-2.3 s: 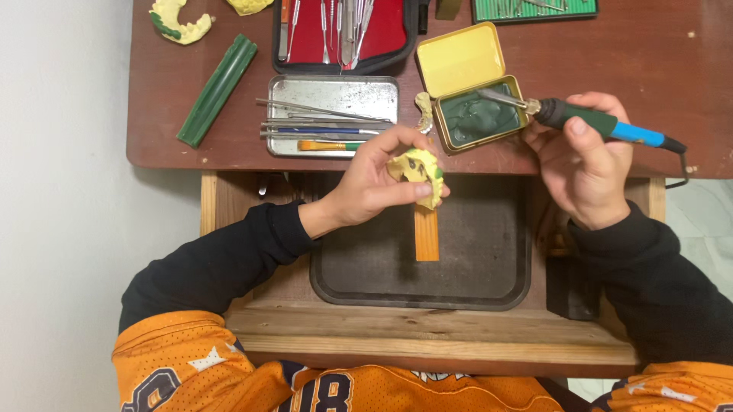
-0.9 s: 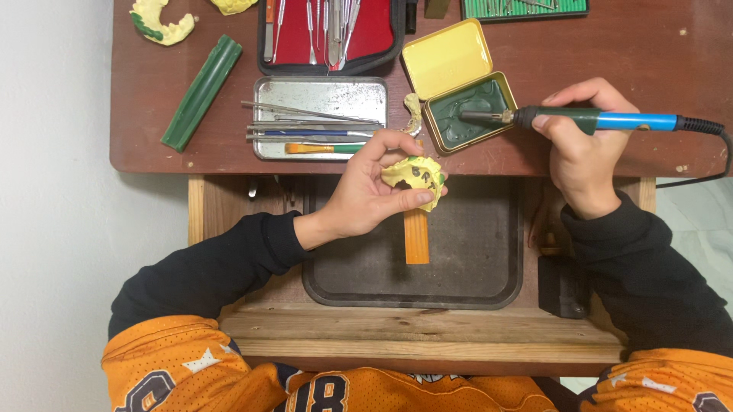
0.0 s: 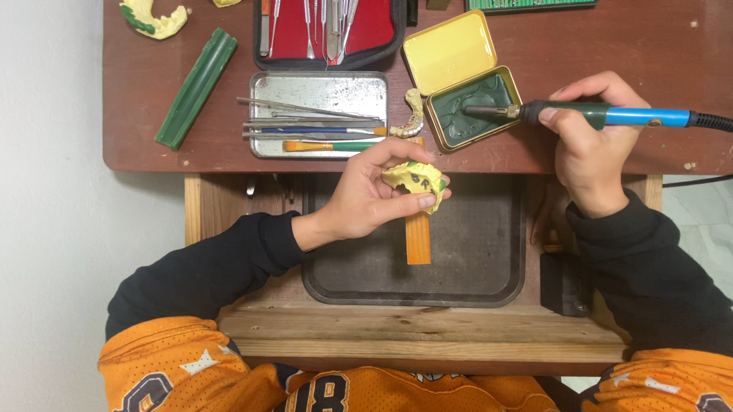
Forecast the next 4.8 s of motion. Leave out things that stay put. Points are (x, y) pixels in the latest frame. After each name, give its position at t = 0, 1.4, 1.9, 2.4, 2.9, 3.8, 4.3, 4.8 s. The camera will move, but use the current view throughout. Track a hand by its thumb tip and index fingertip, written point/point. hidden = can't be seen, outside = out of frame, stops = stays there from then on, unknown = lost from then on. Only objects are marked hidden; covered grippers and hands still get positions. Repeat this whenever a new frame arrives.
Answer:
blue and green soldering iron: (578, 114) (559, 163) (558, 163) (558, 164) (557, 163) (557, 163) (580, 146) (581, 117)
left hand: (430, 203)/(430, 164) (425, 199)/(417, 167) (426, 201)/(418, 168) (426, 202)/(418, 169) (426, 202)/(418, 170) (427, 202)/(419, 171) (426, 208)/(418, 181) (428, 202)/(409, 163)
right hand: (549, 111)/(559, 102) (540, 180)/(543, 154) (536, 180)/(540, 156) (536, 180)/(539, 157) (536, 180)/(539, 156) (535, 179)/(539, 155) (566, 158)/(568, 134) (553, 112)/(566, 103)

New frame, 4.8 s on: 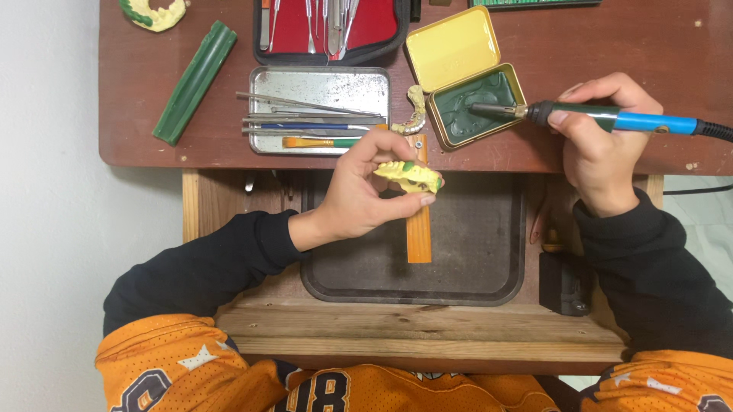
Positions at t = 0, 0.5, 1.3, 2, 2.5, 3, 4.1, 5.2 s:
blue and green soldering iron: (584, 117) (583, 117) (593, 134) (562, 162) stops
right hand: (556, 112)/(570, 103) (552, 109)/(565, 104) (566, 136)/(579, 119) (541, 181)/(544, 153) stops

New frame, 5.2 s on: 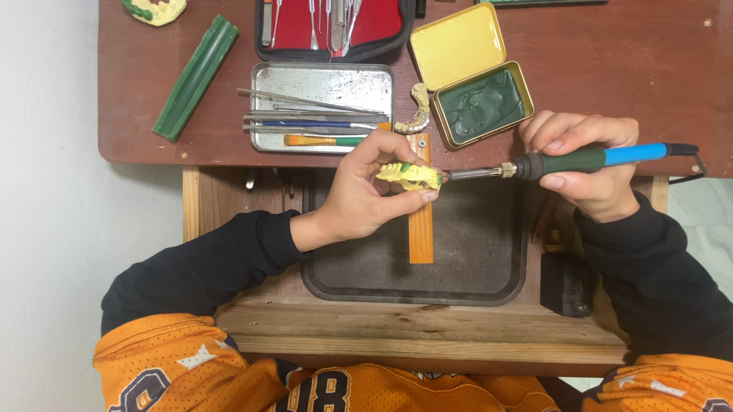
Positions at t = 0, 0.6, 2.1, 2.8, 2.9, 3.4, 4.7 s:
blue and green soldering iron: (568, 161) (567, 162) (566, 164) (601, 135) (606, 120) (586, 118) (596, 138)
left hand: (430, 195)/(412, 165) (431, 196)/(411, 166) (431, 196)/(412, 166) (429, 193)/(414, 156) (427, 189)/(417, 151) (432, 190)/(428, 149) (428, 199)/(419, 160)
right hand: (546, 181)/(551, 154) (545, 181)/(551, 154) (544, 183)/(549, 155) (580, 147)/(587, 118) (592, 125)/(599, 107) (560, 109)/(570, 110) (583, 147)/(582, 123)

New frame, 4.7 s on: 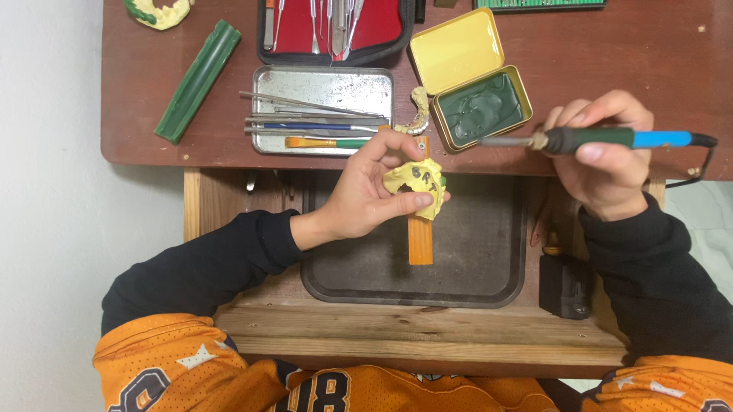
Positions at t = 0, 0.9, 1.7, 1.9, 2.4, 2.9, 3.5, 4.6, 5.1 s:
blue and green soldering iron: (592, 141) (563, 168) (561, 168) (560, 168) (561, 168) (562, 167) (562, 166) (593, 127) (592, 125)
left hand: (427, 201)/(418, 162) (418, 200)/(416, 166) (419, 201)/(417, 166) (419, 201)/(417, 166) (419, 201)/(417, 167) (419, 201)/(417, 166) (419, 201)/(417, 166) (423, 219)/(416, 186) (428, 207)/(422, 170)
right hand: (579, 150)/(579, 126) (544, 187)/(542, 159) (541, 186)/(539, 160) (540, 187)/(539, 159) (542, 187)/(540, 159) (543, 186)/(542, 159) (542, 186)/(541, 158) (575, 141)/(586, 110) (566, 125)/(582, 112)

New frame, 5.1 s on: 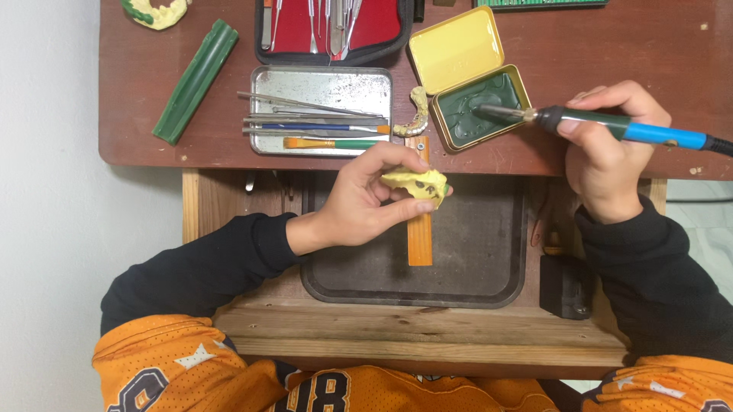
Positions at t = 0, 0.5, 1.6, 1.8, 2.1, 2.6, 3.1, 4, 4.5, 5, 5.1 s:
blue and green soldering iron: (593, 125) (587, 124) (569, 165) stops
right hand: (567, 124)/(583, 111) (556, 118)/(568, 110) (549, 186)/(550, 154) stops

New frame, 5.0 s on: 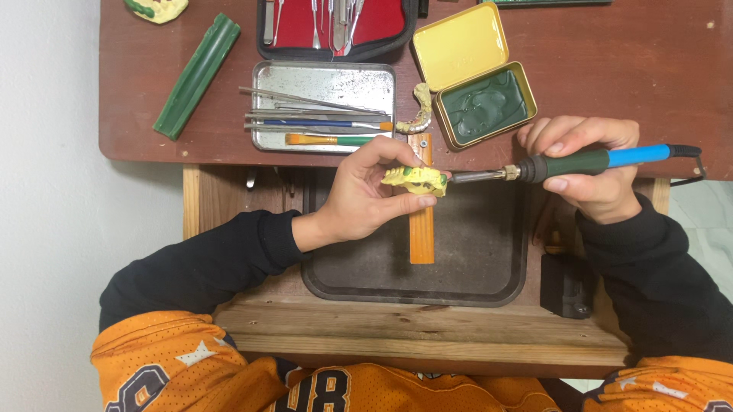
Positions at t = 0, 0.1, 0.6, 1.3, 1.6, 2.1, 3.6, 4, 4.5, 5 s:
blue and green soldering iron: (572, 165) (571, 165) (571, 165) (571, 164) (575, 162) (601, 124) (593, 150) (577, 162) stops
right hand: (550, 185)/(553, 157) (549, 185)/(553, 157) (550, 184)/(552, 158) (551, 183)/(553, 156) (555, 180)/(558, 151) (576, 125)/(592, 112) (573, 165)/(576, 136) (556, 182)/(557, 153) stops

